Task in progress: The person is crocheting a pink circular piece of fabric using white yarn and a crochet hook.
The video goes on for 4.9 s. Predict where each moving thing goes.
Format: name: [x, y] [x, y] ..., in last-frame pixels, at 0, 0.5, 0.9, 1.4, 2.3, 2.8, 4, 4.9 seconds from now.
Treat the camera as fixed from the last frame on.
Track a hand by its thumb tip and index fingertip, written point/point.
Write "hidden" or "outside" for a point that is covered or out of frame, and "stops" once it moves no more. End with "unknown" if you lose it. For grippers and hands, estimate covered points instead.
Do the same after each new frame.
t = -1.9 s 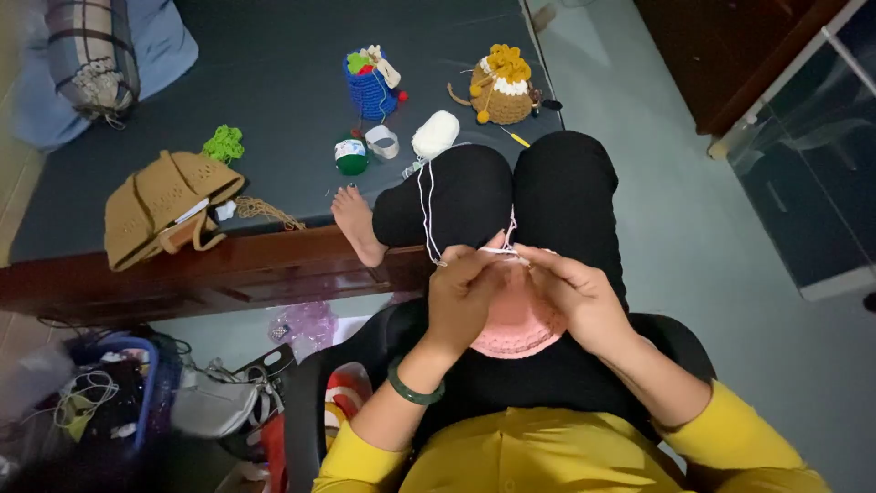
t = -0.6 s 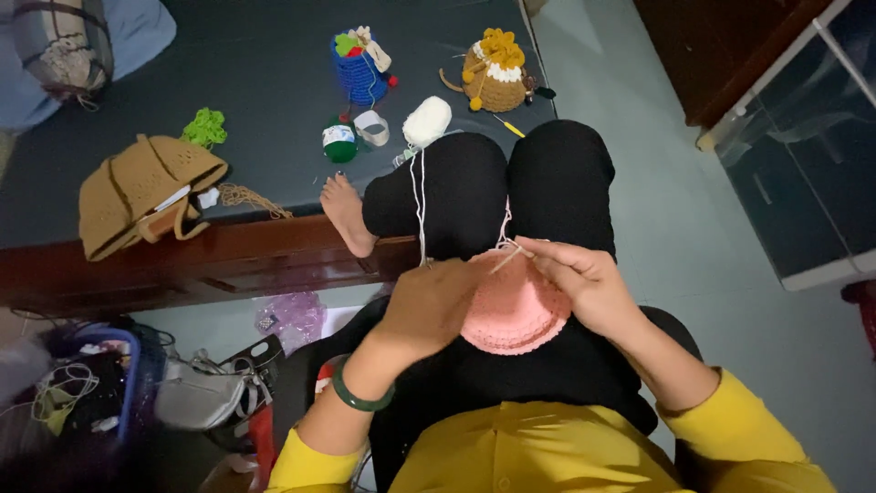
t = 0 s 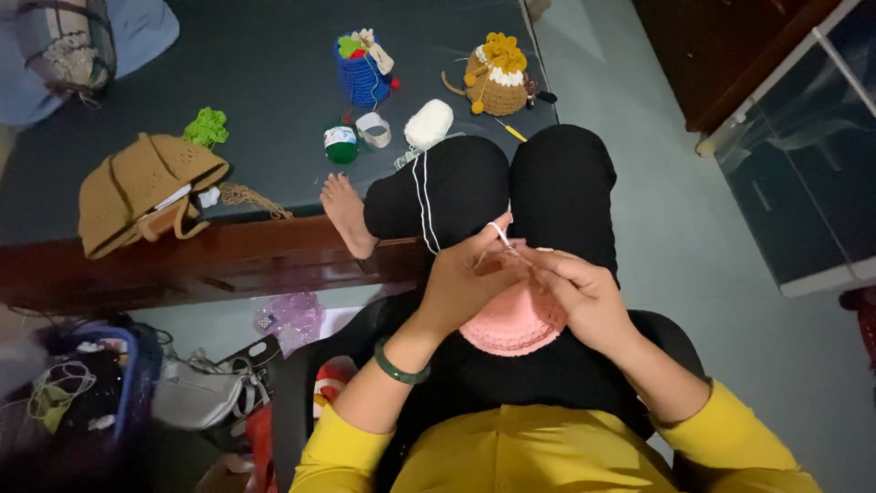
pink circular crochet piece: [513, 308] [515, 308] [503, 322] [503, 311] [529, 296] [528, 304] [527, 315] [537, 317]
yellow-handled crochet hook: [541, 259] [546, 265] [543, 275] [563, 270] [571, 274] [575, 275] [550, 256] [556, 262]
left hand: [536, 278]/[519, 219] [512, 266]/[523, 220] [511, 280]/[531, 232] [517, 278]/[525, 237] [516, 274]/[508, 229] [521, 279]/[530, 230] [545, 265]/[550, 243] [552, 264]/[550, 267]
right hand: [538, 271]/[522, 254] [550, 266]/[523, 254] [567, 269]/[542, 285] [560, 281]/[556, 290] [550, 278]/[527, 265] [581, 293]/[576, 294] [573, 254]/[536, 244] [559, 270]/[541, 250]

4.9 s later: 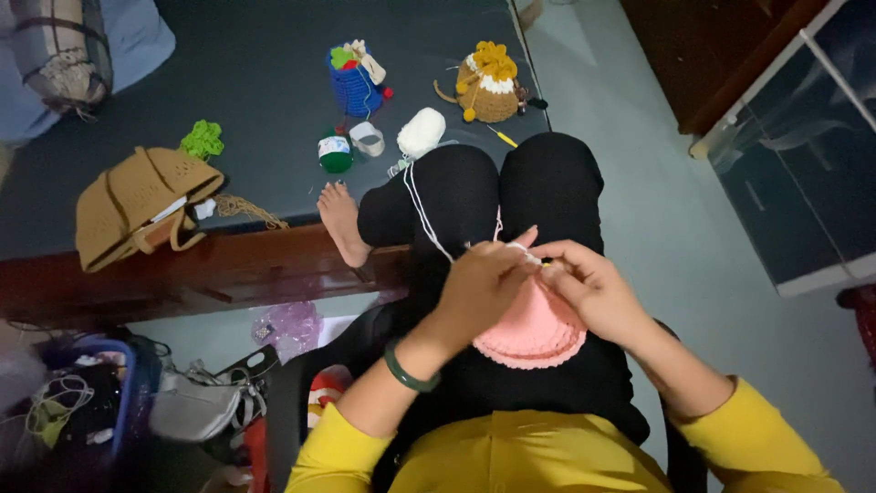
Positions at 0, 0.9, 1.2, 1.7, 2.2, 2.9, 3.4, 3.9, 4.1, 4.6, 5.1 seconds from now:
pink circular crochet piece: [528, 320] [516, 324] [511, 328] stops
yellow-handled crochet hook: [546, 266] [546, 264] [546, 269] [550, 276] [558, 279] [566, 283] stops
left hand: [541, 268]/[539, 271] [514, 276]/[513, 231] [509, 280]/[520, 233] [514, 283]/[526, 238] [526, 286]/[533, 229] [523, 298]/[535, 236] [523, 304]/[532, 273] [518, 303]/[538, 248] [517, 299]/[534, 247] [516, 293]/[537, 245] [515, 289]/[534, 241]
right hand: [549, 273]/[531, 255] [566, 270]/[548, 267] [565, 271]/[547, 272] [557, 278]/[553, 279] [559, 280]/[550, 272] [562, 287]/[550, 276] [566, 283]/[560, 279] [566, 289]/[561, 286] [566, 283]/[562, 283] [568, 285]/[569, 292] [570, 284]/[567, 290]

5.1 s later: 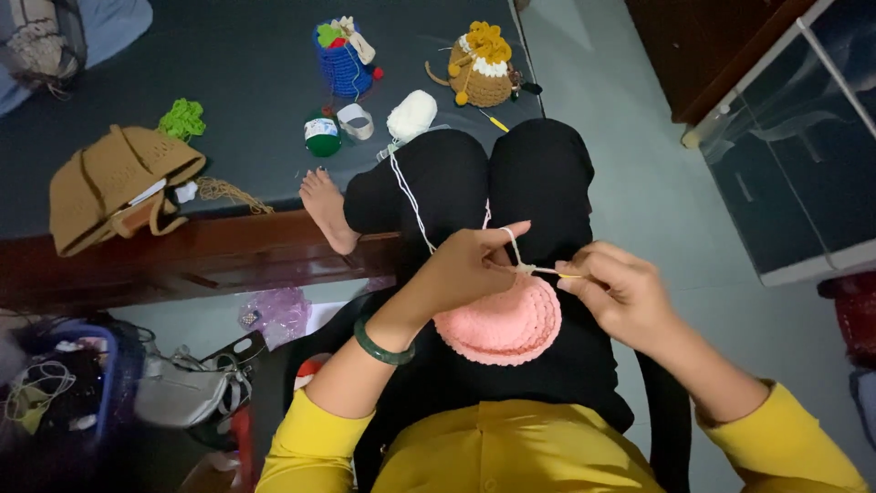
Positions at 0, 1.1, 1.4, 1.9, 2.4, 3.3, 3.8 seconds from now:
pink circular crochet piece: [500, 319] [502, 320] [503, 323] [503, 324] [505, 323] [518, 312] [507, 314]
yellow-handled crochet hook: [561, 274] [563, 280] [559, 280] [562, 284] [549, 285] [542, 267] [542, 268]
left hand: [508, 277]/[528, 228] [514, 284]/[528, 230] [514, 285]/[533, 230] [513, 290]/[538, 234] [517, 287]/[541, 237] [524, 271]/[518, 227] [525, 288]/[524, 280]
right hand: [563, 273]/[561, 279] [554, 283]/[548, 277] [556, 282]/[553, 282] [565, 281]/[554, 284] [552, 284]/[519, 269] [546, 268]/[535, 259] [570, 274]/[550, 269]

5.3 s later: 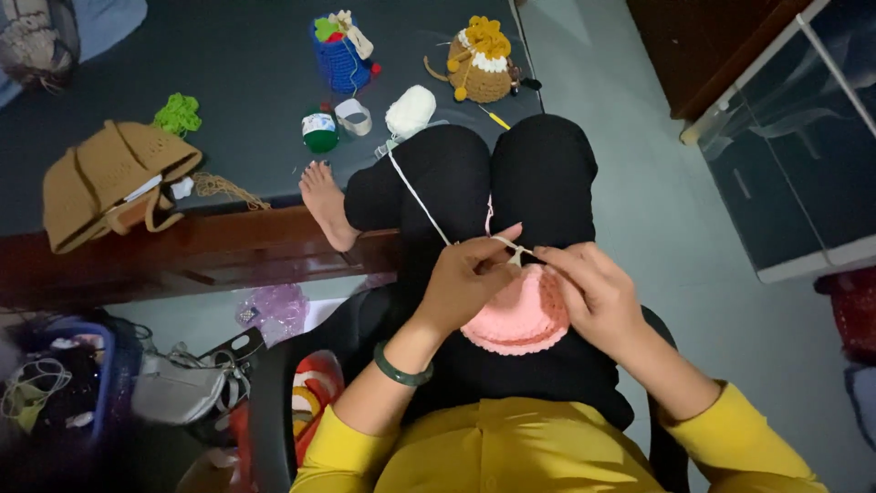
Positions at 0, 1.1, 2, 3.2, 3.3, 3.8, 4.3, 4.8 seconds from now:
pink circular crochet piece: [516, 310] [519, 310] [517, 305] [557, 266] [546, 275] [516, 303] [525, 303] [531, 301]
yellow-handled crochet hook: [535, 253] [544, 262] [584, 253] hidden hidden [564, 252] [555, 254] [562, 251]
left hand: [522, 271]/[523, 240] [524, 273]/[531, 260] [529, 268]/[533, 253] [536, 249]/[532, 207] [532, 256]/[532, 208] [521, 261]/[530, 262] [515, 267]/[514, 266] [526, 256]/[538, 253]
right hand: [555, 268]/[540, 255] [567, 271]/[543, 255] [587, 262]/[551, 256] [560, 249]/[547, 242] [575, 252]/[552, 243] [581, 256]/[549, 236] [569, 256]/[538, 236] [569, 255]/[546, 233]

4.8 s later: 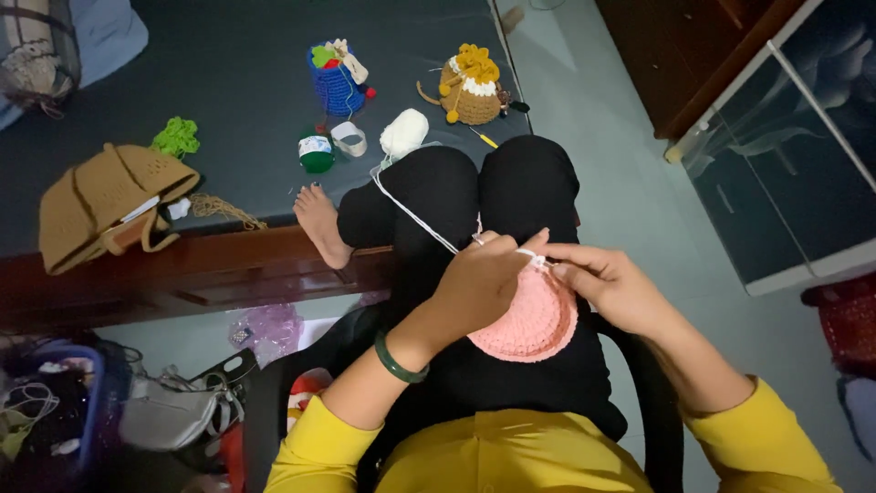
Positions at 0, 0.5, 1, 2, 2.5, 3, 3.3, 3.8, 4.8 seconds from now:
pink circular crochet piece: [523, 315] [502, 323] [509, 314] [508, 321] [514, 329] [516, 328] [517, 326] [525, 321] [518, 327]
left hand: [517, 271]/[529, 268] [512, 272]/[534, 245] [518, 282]/[526, 270] [525, 296]/[517, 283] [522, 297]/[509, 293] [525, 295]/[523, 279] [520, 298]/[525, 280] [540, 273]/[537, 271] [519, 279]/[531, 245]
right hand: [559, 270]/[536, 249] [569, 272]/[535, 258] [561, 288]/[538, 274] [572, 284]/[539, 270] [561, 285]/[530, 270] [562, 285]/[545, 249] [568, 288]/[535, 269] [576, 281]/[549, 257] [560, 273]/[553, 264]

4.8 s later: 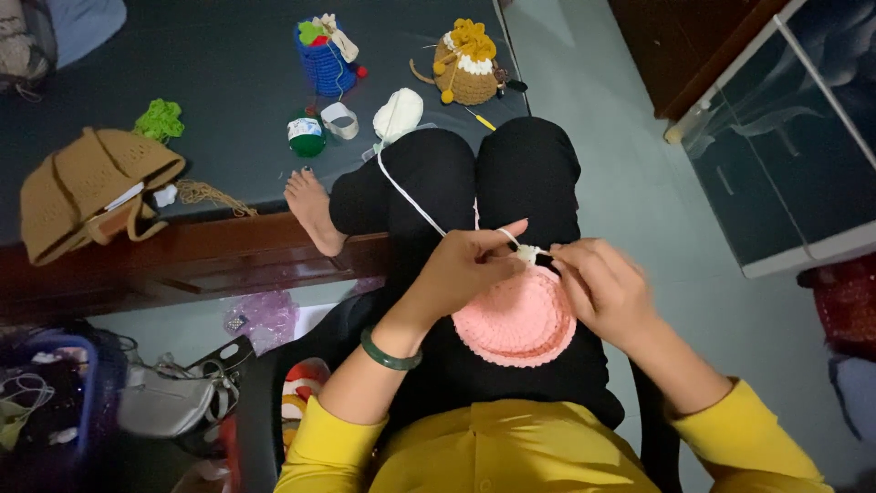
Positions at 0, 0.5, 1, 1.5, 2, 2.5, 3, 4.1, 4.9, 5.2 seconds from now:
yellow-handled crochet hook: [547, 253] [570, 271] [549, 266] [538, 260] [561, 263] [564, 275] [543, 265] [577, 273] [575, 277] [558, 285]
left hand: [516, 267]/[529, 231] [515, 275]/[529, 253] [532, 278]/[535, 261] [524, 259]/[524, 240] [520, 266]/[523, 242] [517, 283]/[529, 268] [525, 276]/[532, 261] [520, 290]/[530, 277] [517, 289]/[526, 306] [521, 293]/[524, 297]
right hand: [559, 260]/[551, 251] [567, 270]/[551, 265] [558, 272]/[533, 254] [540, 262]/[532, 238] [557, 271]/[541, 259] [562, 286]/[554, 283] [552, 272]/[538, 257] [578, 278]/[572, 284] [572, 284]/[570, 289] [573, 283]/[558, 289]

